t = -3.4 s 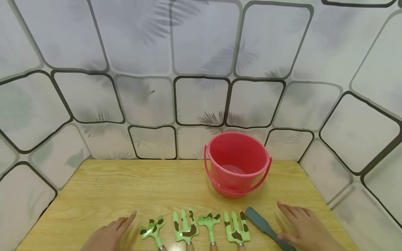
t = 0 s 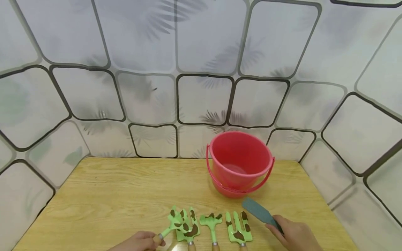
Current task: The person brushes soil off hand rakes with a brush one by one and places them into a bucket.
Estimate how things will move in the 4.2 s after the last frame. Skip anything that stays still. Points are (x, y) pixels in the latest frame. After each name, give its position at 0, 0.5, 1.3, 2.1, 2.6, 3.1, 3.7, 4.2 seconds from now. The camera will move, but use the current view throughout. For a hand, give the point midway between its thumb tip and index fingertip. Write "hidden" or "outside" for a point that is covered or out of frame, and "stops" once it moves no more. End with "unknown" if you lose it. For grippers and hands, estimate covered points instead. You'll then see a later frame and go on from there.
green hand rake with wooden handle: (163, 234) (169, 224) (184, 208) (184, 204) (181, 205) (179, 204) (179, 199) (180, 199)
gray-blue scrub brush: (271, 221) (259, 218) (228, 216) (222, 210) (221, 211) (222, 208) (221, 203) (218, 200)
left hand: (163, 243) (170, 235) (185, 218) (186, 213) (182, 215) (181, 214) (181, 207) (181, 204)
right hand: (269, 226) (258, 220) (229, 217) (224, 208) (225, 210) (226, 205) (224, 202) (220, 198)

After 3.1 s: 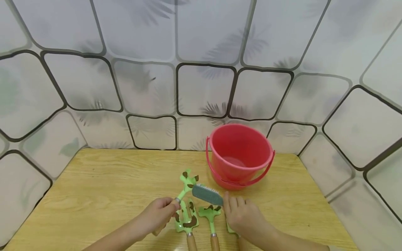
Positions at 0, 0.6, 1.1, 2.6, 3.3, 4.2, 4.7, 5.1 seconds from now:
green hand rake with wooden handle: (179, 198) (179, 193) (180, 193) (174, 189) (174, 189) (169, 183) (173, 188) (178, 191)
gray-blue scrub brush: (222, 202) (222, 198) (218, 195) (216, 195) (212, 192) (224, 199) (218, 198) (213, 193)
left hand: (181, 208) (181, 201) (180, 198) (175, 194) (175, 193) (172, 190) (176, 195) (179, 196)
right hand: (226, 199) (224, 196) (220, 193) (219, 192) (217, 189) (228, 196) (223, 194) (218, 189)

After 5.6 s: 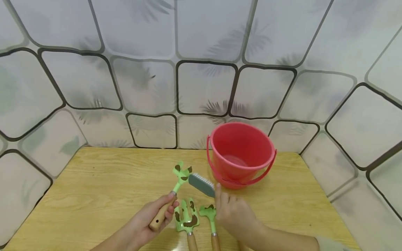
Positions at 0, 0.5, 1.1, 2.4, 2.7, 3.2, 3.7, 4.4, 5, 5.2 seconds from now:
gray-blue scrub brush: (215, 194) (225, 183) (210, 187) (213, 194) (215, 196) (220, 199) (214, 189) stops
left hand: (177, 195) (171, 190) (178, 189) (181, 195) (182, 197) (177, 192) stops
right hand: (219, 190) (228, 182) (214, 185) (217, 191) (219, 193) (224, 196) (217, 187) (219, 188) (215, 183) (218, 184)

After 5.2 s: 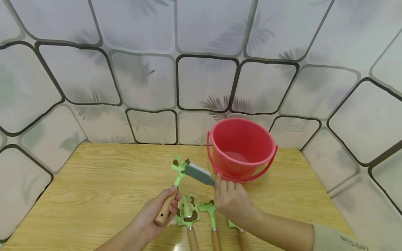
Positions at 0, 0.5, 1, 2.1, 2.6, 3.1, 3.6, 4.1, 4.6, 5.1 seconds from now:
gray-blue scrub brush: (214, 183) (226, 195) (221, 187) (212, 184) (214, 185) (215, 187) (223, 187) (211, 182) (213, 184) (217, 191)
right hand: (218, 180) (231, 193) (222, 186) (216, 183) (219, 181) (222, 184) (228, 185) (217, 180) (219, 183) (227, 192)

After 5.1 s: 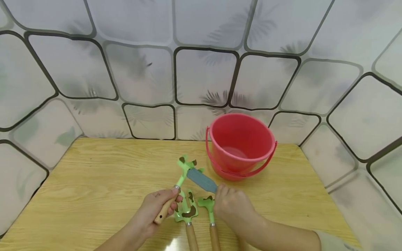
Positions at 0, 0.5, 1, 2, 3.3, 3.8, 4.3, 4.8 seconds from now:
green hand rake with wooden handle: (178, 185) (174, 182) (177, 184) (177, 185) (191, 194) (189, 192) (189, 195) (186, 194)
gray-blue scrub brush: (215, 189) (219, 188) (213, 186) (222, 192) (223, 180) (219, 169) (223, 160) (217, 178)
left hand: (182, 193) (178, 188) (181, 191) (179, 190) (190, 197) stops
right hand: (225, 190) (224, 186) (218, 183) (225, 188) (226, 176) (221, 167) (223, 161) (220, 176)

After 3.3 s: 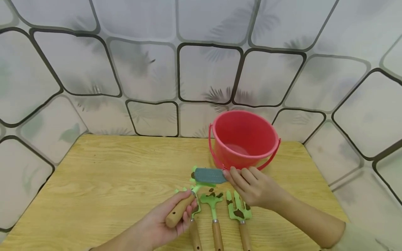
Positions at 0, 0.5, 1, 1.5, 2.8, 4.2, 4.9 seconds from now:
gray-blue scrub brush: (226, 176) (222, 166) (226, 157) (220, 175) (230, 158) (216, 174) (217, 160)
right hand: (229, 173) (224, 164) (226, 158) (223, 172) (233, 158) (218, 179) (219, 163)

